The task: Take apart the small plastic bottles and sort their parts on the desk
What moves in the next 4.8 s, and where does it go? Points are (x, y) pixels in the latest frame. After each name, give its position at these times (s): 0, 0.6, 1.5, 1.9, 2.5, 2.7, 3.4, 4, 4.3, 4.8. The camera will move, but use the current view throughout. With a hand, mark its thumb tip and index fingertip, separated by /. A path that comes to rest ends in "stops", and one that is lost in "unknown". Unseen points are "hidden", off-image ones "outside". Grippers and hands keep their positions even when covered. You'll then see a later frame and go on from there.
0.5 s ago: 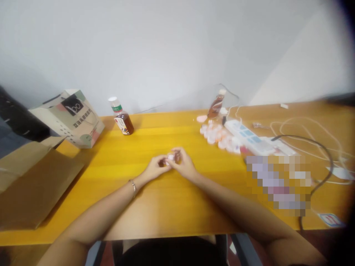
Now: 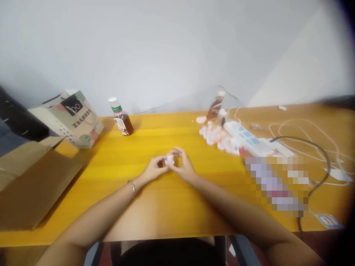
clear plastic cap: hidden hidden hidden hidden hidden (172, 160) (173, 161) (172, 162) (186, 136) (187, 131)
round white plastic bottle body: (170, 160) (170, 161) (170, 164) (171, 162) (170, 163) (171, 163) (171, 168) stops
right hand: (169, 163)/(174, 148) (170, 162)/(169, 152) (170, 163)/(167, 156) (169, 165)/(168, 154) (170, 164)/(169, 155) (169, 164)/(168, 158) (168, 167)/(171, 158) (168, 164)/(170, 161) (187, 137)/(191, 133) (186, 129)/(189, 124)

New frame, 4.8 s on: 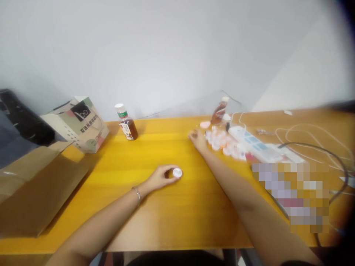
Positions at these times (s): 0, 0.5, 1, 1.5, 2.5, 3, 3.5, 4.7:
round white plastic bottle body: (176, 172) (175, 170) (177, 175) (176, 186) stops
small white plastic pump core: hidden (176, 167) (189, 161) (180, 162) (175, 166) stops
right hand: (190, 134)/(193, 129) (178, 170)/(176, 166) (188, 163)/(185, 163) (181, 163)/(177, 160) (176, 165)/(174, 165) (177, 166)/(174, 168) (176, 165)/(173, 167) (178, 163)/(177, 165)

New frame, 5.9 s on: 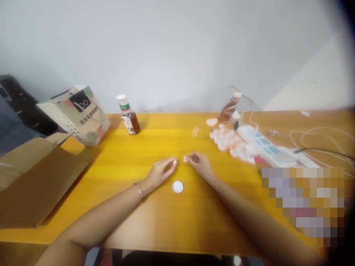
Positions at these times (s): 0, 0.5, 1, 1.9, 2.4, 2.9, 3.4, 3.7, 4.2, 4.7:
small white plastic ring piece: hidden hidden hidden (179, 168) (179, 166) (180, 168) (187, 165) stops
small white plastic pump core: (175, 162) (175, 161) (177, 165) (177, 169) (176, 168) (177, 169) (176, 166) (176, 165) (180, 162) (208, 155)
left hand: (173, 167)/(176, 159) (173, 164)/(178, 157) (178, 169)/(178, 161) (178, 167)/(180, 172) (178, 165)/(178, 172) (177, 167)/(179, 173) (177, 164)/(178, 168) stops
right hand: (187, 157)/(188, 159) (189, 158)/(189, 162) (180, 166)/(179, 167) (181, 162)/(180, 170) (187, 161)/(181, 162) (184, 168)/(182, 170) (188, 163)/(189, 164) (188, 160)/(188, 162) (185, 162)/(182, 162) (208, 153)/(208, 154)

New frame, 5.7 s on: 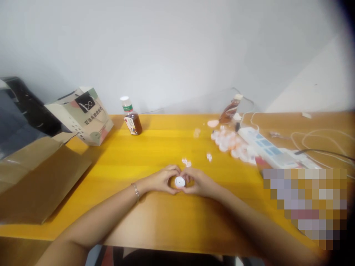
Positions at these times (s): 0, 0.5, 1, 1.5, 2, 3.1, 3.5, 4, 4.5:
round white plastic bottle body: (180, 183) (186, 148) stops
small white plastic bar: hidden (180, 184) (181, 184) (181, 183) (181, 183) (182, 180) (176, 176) (168, 172) (162, 168)
left hand: (178, 193)/(183, 182) (178, 192)/(182, 182) (179, 191)/(183, 181) (180, 186)/(182, 182) (180, 184)/(179, 182) (182, 181)/(183, 179) (185, 181)/(182, 179) (182, 177)/(180, 176) (156, 168)/(156, 168)
right hand: (183, 188)/(183, 182) (187, 151)/(187, 148) (186, 156)/(187, 154) (182, 187)/(182, 181) (183, 187)/(183, 182) (183, 184)/(183, 179) stops

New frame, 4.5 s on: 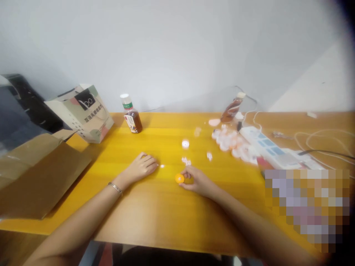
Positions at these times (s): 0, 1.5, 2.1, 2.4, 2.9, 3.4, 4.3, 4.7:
orange plastic disc: (180, 179) (182, 178) (181, 178) (180, 178) (182, 178) (170, 149) (166, 144) (166, 144)
left hand: (155, 166)/(156, 166) (178, 179)/(179, 179) (154, 157)/(154, 156) (154, 159)/(153, 159) (175, 178)/(178, 178) (164, 151)/(167, 151) (180, 172)/(181, 170) (178, 186)/(180, 188)
right hand: (182, 182)/(184, 178) (183, 182)/(184, 178) (183, 182)/(183, 177) (183, 182)/(183, 177) (184, 182)/(182, 176) (193, 160)/(188, 156) (197, 153)/(194, 150) (206, 154)/(202, 153)

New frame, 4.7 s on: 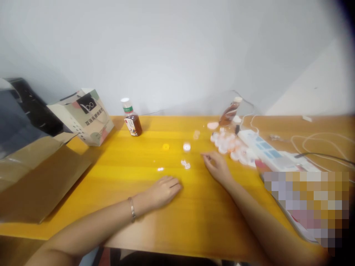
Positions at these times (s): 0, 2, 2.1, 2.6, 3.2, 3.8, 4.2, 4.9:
small clear-capped plastic bottle: hidden hidden (216, 162) (181, 189) stops
left hand: (177, 189)/(180, 191) (150, 163)/(151, 164) (154, 164)/(156, 164) (180, 196)/(177, 191) (179, 199)/(175, 197) (180, 197)/(179, 189) stops

